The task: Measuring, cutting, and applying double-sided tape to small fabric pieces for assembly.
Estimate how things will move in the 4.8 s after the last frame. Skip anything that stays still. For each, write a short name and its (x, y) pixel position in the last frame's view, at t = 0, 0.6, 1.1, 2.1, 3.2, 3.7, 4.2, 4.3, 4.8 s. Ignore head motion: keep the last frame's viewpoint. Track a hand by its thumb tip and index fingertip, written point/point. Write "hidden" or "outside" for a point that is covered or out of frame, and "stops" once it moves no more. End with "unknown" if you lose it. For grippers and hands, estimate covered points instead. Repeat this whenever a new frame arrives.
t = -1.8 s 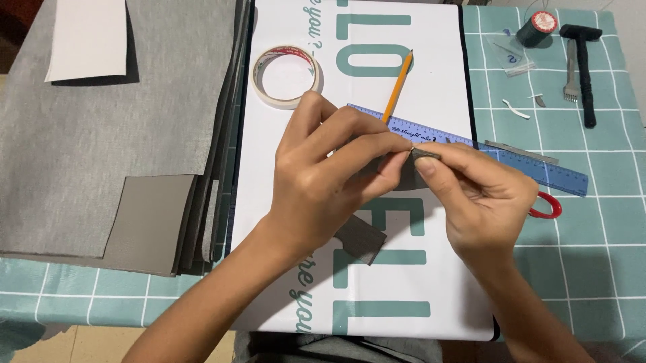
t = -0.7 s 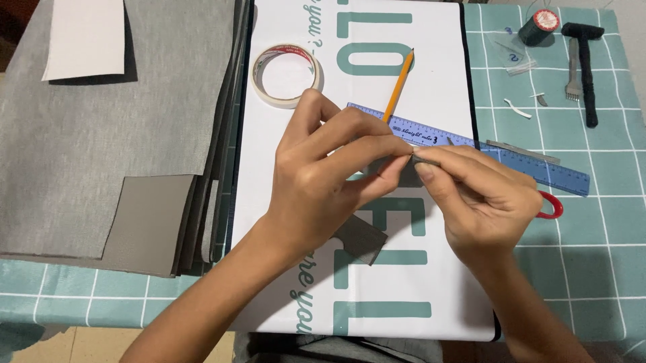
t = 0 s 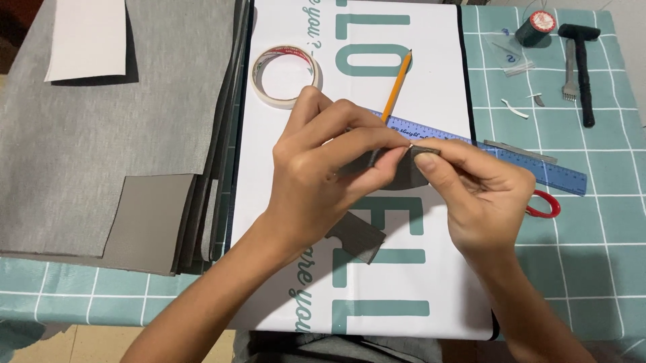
gray fabric rectangle with taped edges: (402, 167) (404, 168) (405, 167) (405, 167) (419, 176) (413, 177) (407, 175) stops
left hand: (404, 137)/(405, 138) (406, 131)/(404, 134) (409, 133)/(404, 134) (402, 126)/(398, 135) (402, 135)/(405, 144) (384, 141)/(399, 153) (404, 138)/(403, 145) (404, 134)/(403, 143) (392, 136)/(394, 146)
right hand: (423, 157)/(420, 142) (424, 156)/(420, 142) (424, 156)/(421, 139) (421, 156)/(418, 141) (442, 168)/(412, 145) (420, 156)/(412, 148) (423, 150)/(413, 145) (422, 149)/(414, 142) (415, 152)/(407, 140)

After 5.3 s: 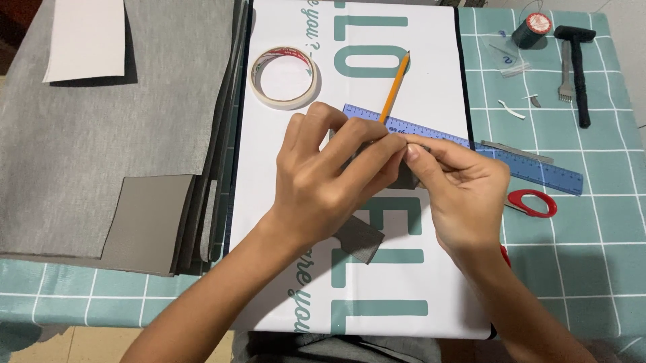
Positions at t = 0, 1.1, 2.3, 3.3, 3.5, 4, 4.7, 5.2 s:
gray fabric rectangle with taped edges: (402, 171) (385, 138) (357, 127) (356, 120) (356, 117) (361, 121) (345, 116) (247, 56)
left hand: (390, 128)/(395, 140) (383, 130)/(361, 72) (364, 119)/(332, 65) (360, 109)/(324, 62) (358, 107)/(324, 59) (363, 115)/(333, 67) (350, 109)/(319, 61) (252, 41)/outside
right hand: (412, 150)/(404, 136) (437, 142)/(417, 122) (430, 136)/(411, 125) (429, 143)/(428, 134) (432, 142)/(425, 125) (468, 114)/(471, 112) (551, 87)/(557, 76) (481, 96)/(478, 88)

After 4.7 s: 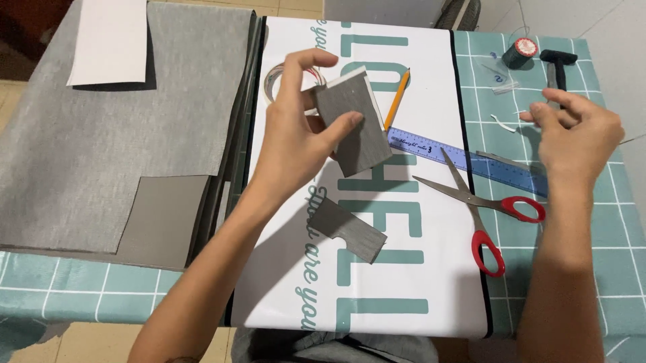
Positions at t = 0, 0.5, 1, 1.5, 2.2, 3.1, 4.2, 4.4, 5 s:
gray fabric rectangle with taped edges: (353, 121) (273, 65) (262, 62) (262, 63) (263, 62) (266, 62) (276, 64) stops
left hand: (358, 115)/(333, 72) (278, 52)/(221, 12) (264, 44)/(203, 1) (264, 42)/outside (265, 40)/outside (271, 38)/outside (278, 51)/(226, 15) (280, 53)/(232, 18) (280, 55)/(232, 18)
right hand: (536, 103)/(541, 93) (473, 108)/(471, 101) (356, 150)/(339, 143) (356, 155)/(335, 143) (338, 168)/(315, 146) (331, 160)/(321, 140) (515, 113)/(526, 106) (512, 115)/(519, 103) (504, 116)/(515, 99)

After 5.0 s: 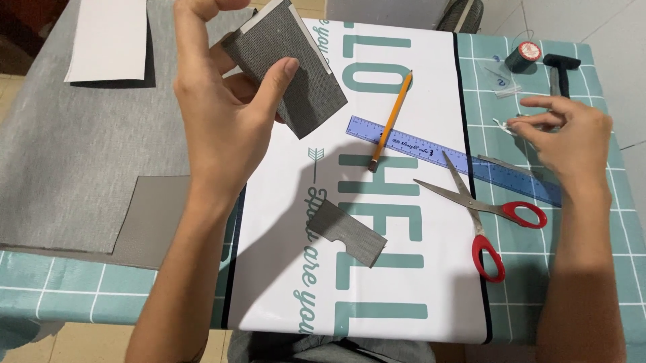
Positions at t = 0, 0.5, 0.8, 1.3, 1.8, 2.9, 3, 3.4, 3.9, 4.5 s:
gray fabric rectangle with taped edges: (286, 68) (291, 69) (372, 137) (389, 177) (393, 150) (408, 141) (408, 140) (417, 133) (419, 125) (414, 120)
left hand: (289, 56)/(241, 18) (294, 57)/(245, 20) (379, 132)/(354, 75) (390, 184)/(405, 119) (419, 152)/(410, 154) (423, 168)/(417, 180) (422, 165)/(415, 176) (431, 166)/(418, 172) (417, 165)/(364, 108) (416, 163)/(347, 78)
right hand: (510, 121)/(522, 104) (519, 119)/(527, 97) (466, 117)/(468, 88) (426, 156)/(419, 155) (430, 173)/(418, 177) (436, 179)/(429, 184) (439, 178)/(432, 188) (434, 182)/(427, 181) (447, 161)/(444, 170) (425, 171)/(427, 165)

